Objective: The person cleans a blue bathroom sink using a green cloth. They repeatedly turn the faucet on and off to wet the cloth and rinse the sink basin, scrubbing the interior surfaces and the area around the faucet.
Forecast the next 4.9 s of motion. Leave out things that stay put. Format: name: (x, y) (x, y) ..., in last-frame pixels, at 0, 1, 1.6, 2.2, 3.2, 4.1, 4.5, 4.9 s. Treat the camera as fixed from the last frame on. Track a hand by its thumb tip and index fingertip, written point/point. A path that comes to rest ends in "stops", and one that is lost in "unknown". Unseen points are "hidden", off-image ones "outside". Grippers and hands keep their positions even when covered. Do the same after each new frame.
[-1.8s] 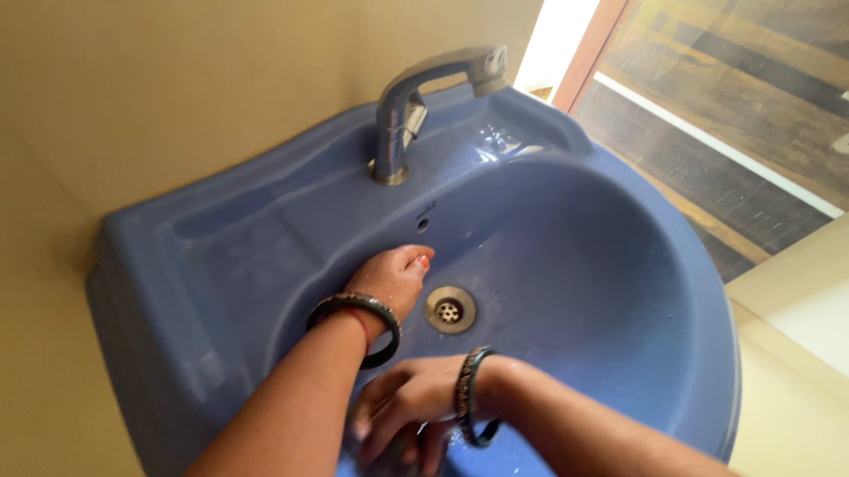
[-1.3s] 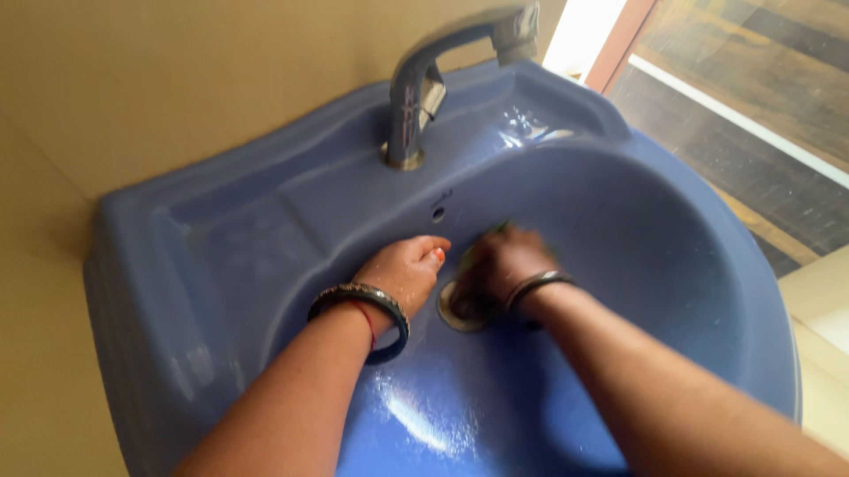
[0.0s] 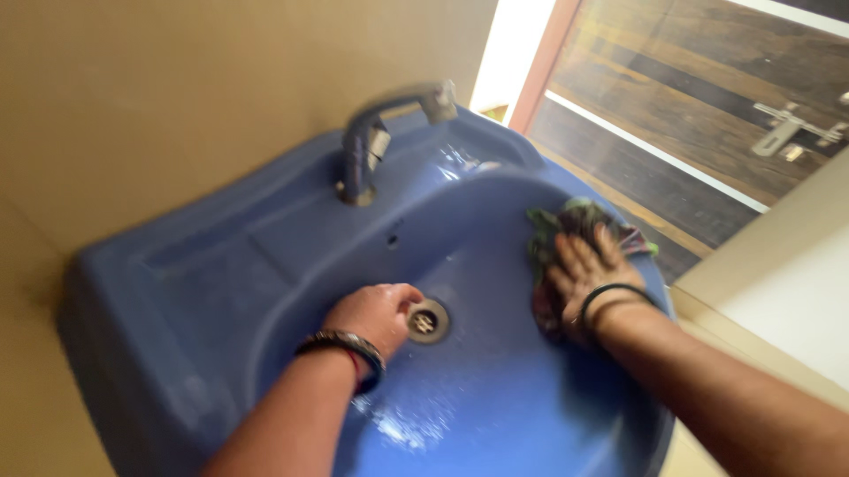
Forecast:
green and dark patterned cloth: (577, 252) (283, 258) (352, 232) (294, 246) (339, 205) (440, 190) (409, 201) (375, 208)
left hand: (401, 311)/(416, 299) (219, 214)/(251, 191) (218, 223)/(253, 192) (180, 207)/(206, 163) (234, 210)/(260, 170) (287, 221)/(321, 164) (291, 222)/(327, 160) (297, 204)/(328, 150)
right hand: (559, 320)/(546, 267) (235, 317)/(227, 272) (283, 256)/(314, 212) (223, 309)/(224, 268) (288, 238)/(312, 222) (383, 190)/(390, 175) (401, 178)/(392, 176) (372, 158)/(374, 148)

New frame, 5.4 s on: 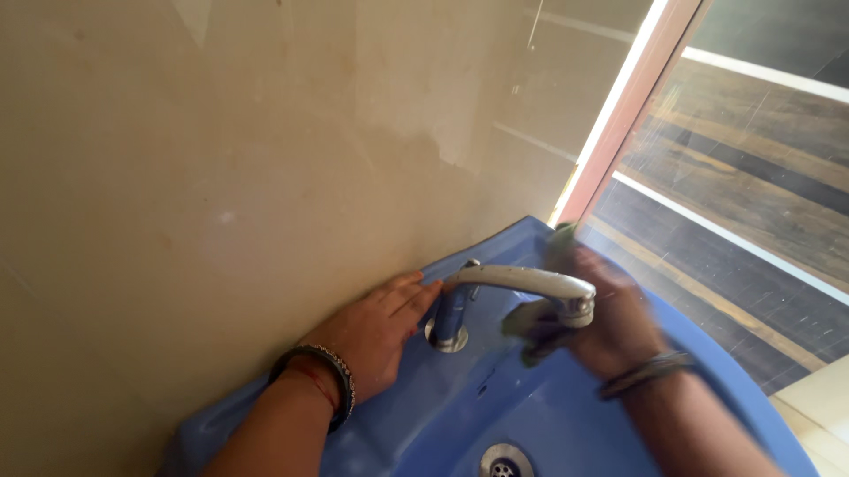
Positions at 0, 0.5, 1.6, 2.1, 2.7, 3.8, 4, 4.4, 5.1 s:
green and dark patterned cloth: (544, 311) (525, 353) (462, 340) (489, 325) (516, 365) (463, 295) (467, 294) (479, 290) (502, 278)
left hand: (398, 330)/(432, 282) (403, 333)/(434, 291) (413, 335)/(440, 292) (418, 338)/(439, 292) stops
right hand: (578, 256)/(552, 247) (468, 296)/(483, 287) (467, 319)/(472, 294) (518, 291)/(501, 271) (479, 303)/(467, 291) (464, 285)/(446, 274) (484, 281)/(471, 259) (482, 266)/(469, 277) (534, 258)/(528, 232)

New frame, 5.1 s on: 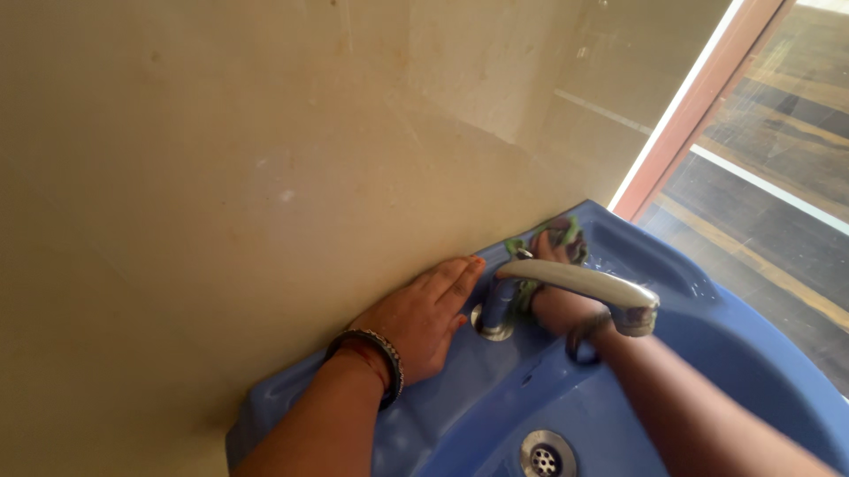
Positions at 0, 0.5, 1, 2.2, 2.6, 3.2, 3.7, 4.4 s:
green and dark patterned cloth: (547, 258) (573, 259) (539, 331) (519, 304) (527, 295) (501, 313) (520, 271) (522, 277)
left hand: (460, 319)/(475, 259) (455, 323)/(471, 261) (454, 329)/(471, 268) (530, 280)/(538, 276) (520, 286)/(541, 275) (515, 323)/(509, 262) (510, 328)/(504, 279) (508, 322)/(512, 300)
right hand: (583, 238)/(580, 211) (552, 277)/(567, 243) (534, 314)/(532, 268) (651, 322)/(626, 299) (581, 295)/(575, 225) (528, 278)/(514, 252) (555, 230)/(565, 235) (596, 318)/(571, 290)

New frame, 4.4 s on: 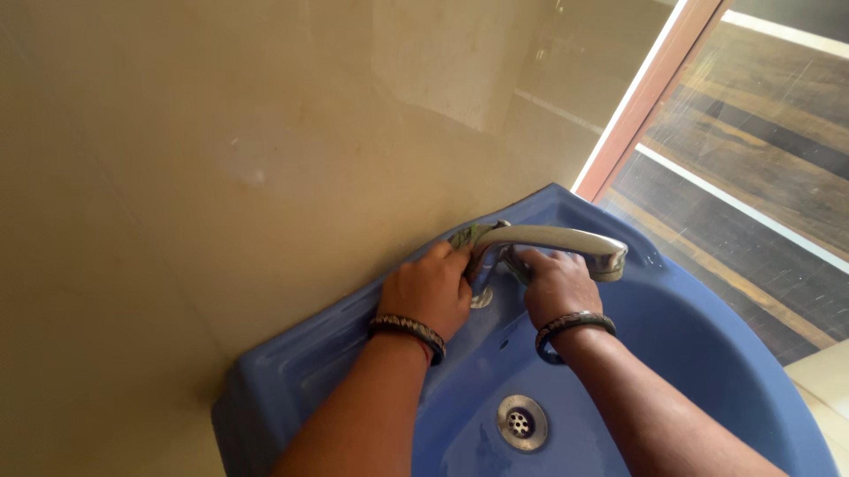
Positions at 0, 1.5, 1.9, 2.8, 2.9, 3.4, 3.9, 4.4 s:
green and dark patterned cloth: (475, 241) (464, 248) (448, 302) (482, 267) (485, 274) (310, 390) (371, 401) (442, 278)
left hand: (464, 279)/(466, 260) (433, 305)/(428, 308) (411, 358)/(410, 335) (452, 283)/(462, 267) (438, 295)/(452, 274) (260, 352)/(280, 327) (332, 343)/(358, 312) (348, 321)/(392, 278)
right hand: (540, 274)/(517, 253) (509, 231)/(506, 218) (530, 271)/(539, 252) (524, 285)/(501, 258) (526, 289)/(503, 263) (304, 361)/(318, 352) (380, 451)/(375, 408) (395, 298)/(442, 261)

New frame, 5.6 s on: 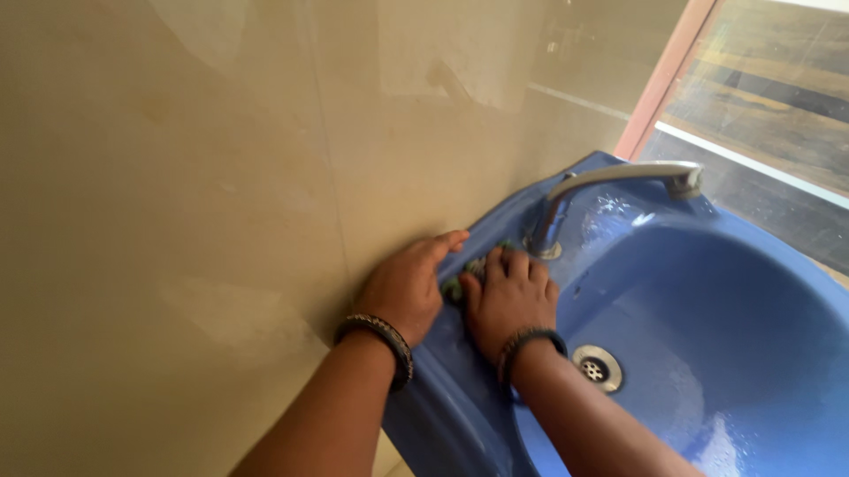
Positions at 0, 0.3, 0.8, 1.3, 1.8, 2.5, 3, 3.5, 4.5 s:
green and dark patterned cloth: (480, 274) (455, 328) (447, 341) (476, 380) (454, 336) (454, 290) (526, 293) (529, 299) (564, 308)
left hand: (427, 263)/(462, 232) (434, 269)/(459, 235) (436, 260)/(470, 243) (425, 255)/(456, 246) (430, 260)/(462, 232) (431, 273)/(455, 241) (444, 308)/(468, 277) (481, 317)/(491, 281) (513, 313)/(500, 264)
right hand: (468, 277)/(493, 250) (440, 341)/(431, 321) (438, 350)/(429, 325) (465, 369)/(450, 354) (402, 343)/(405, 297) (434, 334)/(449, 275) (526, 312)/(527, 274) (514, 337)/(538, 289) (561, 310)/(564, 292)

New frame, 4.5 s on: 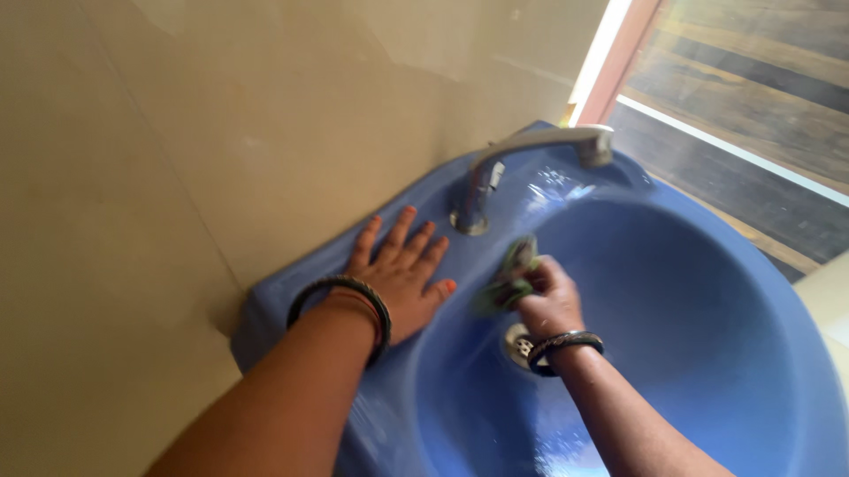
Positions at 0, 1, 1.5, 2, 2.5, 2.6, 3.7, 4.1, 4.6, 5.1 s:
green and dark patterned cloth: (508, 281) (515, 291) (455, 368) (510, 301) (451, 415) (447, 385) (446, 401) (645, 471) (469, 391) (371, 351)
left hand: (448, 285)/(440, 239) (469, 292)/(439, 238) (461, 279)/(438, 236) (468, 288)/(442, 241) (465, 288)/(467, 242) (466, 285)/(483, 240) (468, 316)/(475, 244) (445, 354)/(448, 286) (415, 314)/(416, 286) (352, 289)/(352, 287)
right hand: (505, 283)/(508, 266) (516, 293)/(525, 275) (454, 360)/(454, 349) (512, 293)/(514, 280) (473, 424)/(444, 399) (465, 398)/(449, 379) (438, 375)/(452, 372) outside/(608, 435) (467, 414)/(476, 380) (349, 371)/(352, 325)

